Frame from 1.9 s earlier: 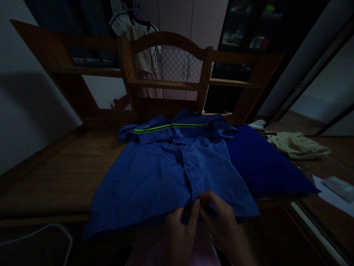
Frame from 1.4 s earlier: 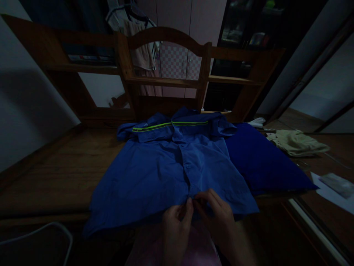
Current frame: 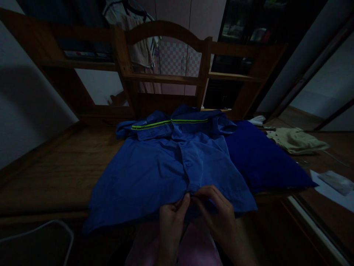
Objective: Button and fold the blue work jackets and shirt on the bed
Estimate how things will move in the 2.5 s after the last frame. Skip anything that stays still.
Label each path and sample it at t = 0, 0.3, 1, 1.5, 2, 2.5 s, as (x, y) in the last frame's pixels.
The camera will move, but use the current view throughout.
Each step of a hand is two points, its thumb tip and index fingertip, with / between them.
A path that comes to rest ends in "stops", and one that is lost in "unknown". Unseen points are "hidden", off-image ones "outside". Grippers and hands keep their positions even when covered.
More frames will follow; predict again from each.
right hand: (199, 200)/(198, 199) (200, 199)/(201, 195) (199, 197)/(197, 191) (199, 204)/(194, 189) (201, 200)/(195, 194) (203, 203)/(194, 188)

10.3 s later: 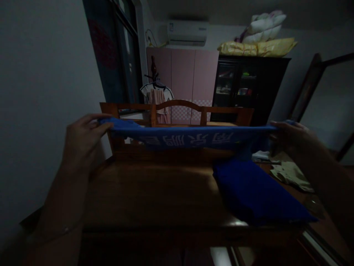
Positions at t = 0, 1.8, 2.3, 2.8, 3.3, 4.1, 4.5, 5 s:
blue work shirt with neon yellow stripe: (191, 137) hidden (164, 197) (160, 199) (164, 201) (164, 199) stops

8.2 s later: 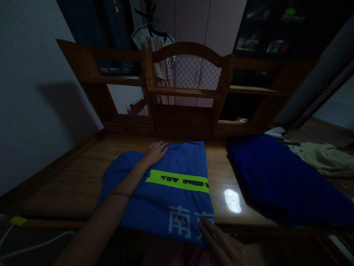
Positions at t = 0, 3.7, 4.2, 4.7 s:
blue work shirt with neon yellow stripe: (163, 191) outside (277, 175) (277, 175)

